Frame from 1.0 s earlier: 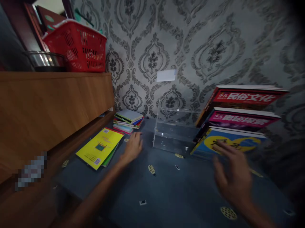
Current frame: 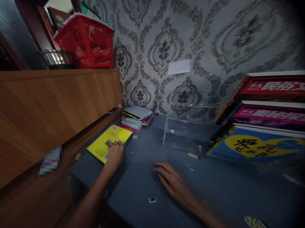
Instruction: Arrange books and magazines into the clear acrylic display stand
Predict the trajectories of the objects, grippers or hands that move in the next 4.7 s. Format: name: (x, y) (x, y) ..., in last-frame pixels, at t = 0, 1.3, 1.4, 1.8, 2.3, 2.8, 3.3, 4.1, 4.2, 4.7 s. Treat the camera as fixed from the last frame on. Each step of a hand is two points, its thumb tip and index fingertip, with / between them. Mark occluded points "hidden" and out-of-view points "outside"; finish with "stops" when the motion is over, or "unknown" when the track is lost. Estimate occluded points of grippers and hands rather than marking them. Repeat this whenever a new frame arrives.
yellow math workbook: (110, 143) (151, 177) (152, 179) (155, 182) (154, 179) (152, 179) (156, 164) (163, 169) (161, 177) (159, 179)
left hand: (118, 147)/(119, 143) (155, 204)/(158, 193) (158, 200)/(161, 187) (157, 183)/(156, 161) (143, 171)/(140, 154) (145, 165)/(140, 151) (146, 147)/(146, 146) (139, 174)/(144, 176) (139, 187)/(143, 185) (154, 178)/(153, 167)
right hand: (160, 173)/(152, 172) (176, 201)/(170, 203) (177, 209)/(173, 209) (151, 179)/(151, 164) (171, 173)/(172, 160) (172, 171)/(173, 158) (182, 158)/(183, 158) (214, 205)/(209, 212) (210, 221)/(201, 224) (158, 179)/(156, 164)

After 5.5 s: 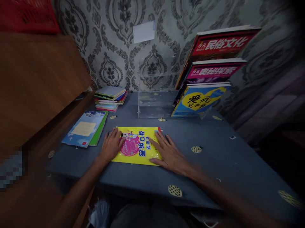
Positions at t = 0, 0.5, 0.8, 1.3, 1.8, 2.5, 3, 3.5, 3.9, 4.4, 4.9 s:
yellow math workbook: (136, 145) (137, 145) (138, 146) (138, 145) (137, 145) (138, 145) (140, 145) (139, 144) (139, 144) (132, 148) (130, 149)
left hand: (124, 138)/(122, 135) (143, 158)/(145, 149) (121, 143)/(122, 139) (117, 141)/(119, 136) (117, 138)/(119, 132) (118, 137)/(119, 133) (133, 135)/(133, 134) (160, 154)/(169, 152) (148, 167)/(159, 162) (115, 155)/(120, 153) (117, 135)/(118, 130)
right hand: (149, 159)/(148, 139) (150, 159)/(148, 140) (144, 148)/(142, 141) (117, 136)/(116, 133) (119, 135)/(118, 133) (162, 133)/(159, 133) (163, 132)/(159, 133) (163, 131)/(160, 132) (161, 132)/(157, 128) (157, 168)/(153, 169) (120, 135)/(119, 131)

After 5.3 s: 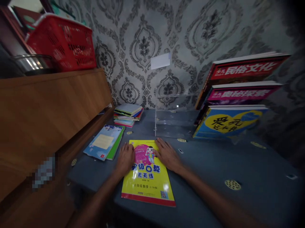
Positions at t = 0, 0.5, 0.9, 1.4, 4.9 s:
yellow math workbook: (146, 170) (147, 169) (149, 166) (150, 165) hidden
left hand: (133, 151)/(135, 151) (134, 142)/(133, 143) (137, 141)/(136, 141) (135, 140)/(135, 140) unknown

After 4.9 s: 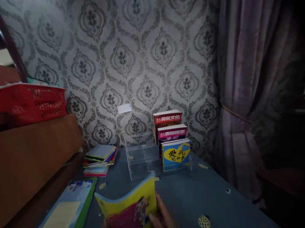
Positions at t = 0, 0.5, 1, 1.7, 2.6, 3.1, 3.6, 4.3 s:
yellow math workbook: hidden (127, 161) (128, 107) (131, 105) (131, 110) (133, 114) (135, 116) (135, 116)

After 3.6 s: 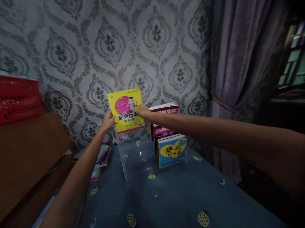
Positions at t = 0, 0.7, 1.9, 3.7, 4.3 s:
left hand: (117, 117)/(117, 112) (118, 120)/(118, 116) (116, 117)/(117, 118) (118, 121)/(119, 117) (112, 123)/(114, 123)
right hand: (132, 110)/(136, 108) (137, 116)/(140, 110) (136, 115)/(140, 108) unknown

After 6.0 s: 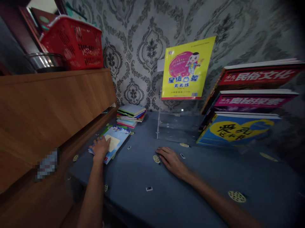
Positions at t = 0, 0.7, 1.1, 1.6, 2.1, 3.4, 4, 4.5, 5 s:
light blue fairy tale book: (111, 143) (167, 187) (169, 181) (169, 181) (165, 190) (184, 186) (191, 185) (169, 181) (161, 178)
left hand: (109, 138)/(105, 138) (158, 171)/(158, 157) (143, 160)/(145, 151) (144, 159)/(143, 154) (145, 169)/(144, 161) (137, 168)/(138, 170) (145, 146)/(145, 154) (147, 150)/(146, 148) (155, 160)/(156, 153)
right hand: (160, 155)/(154, 153) (157, 162)/(151, 153) (168, 166)/(163, 155) (169, 165)/(164, 156) (173, 181)/(165, 169) (215, 194)/(214, 207) (197, 176)/(195, 189) (183, 184)/(187, 190) (173, 190)/(167, 185)

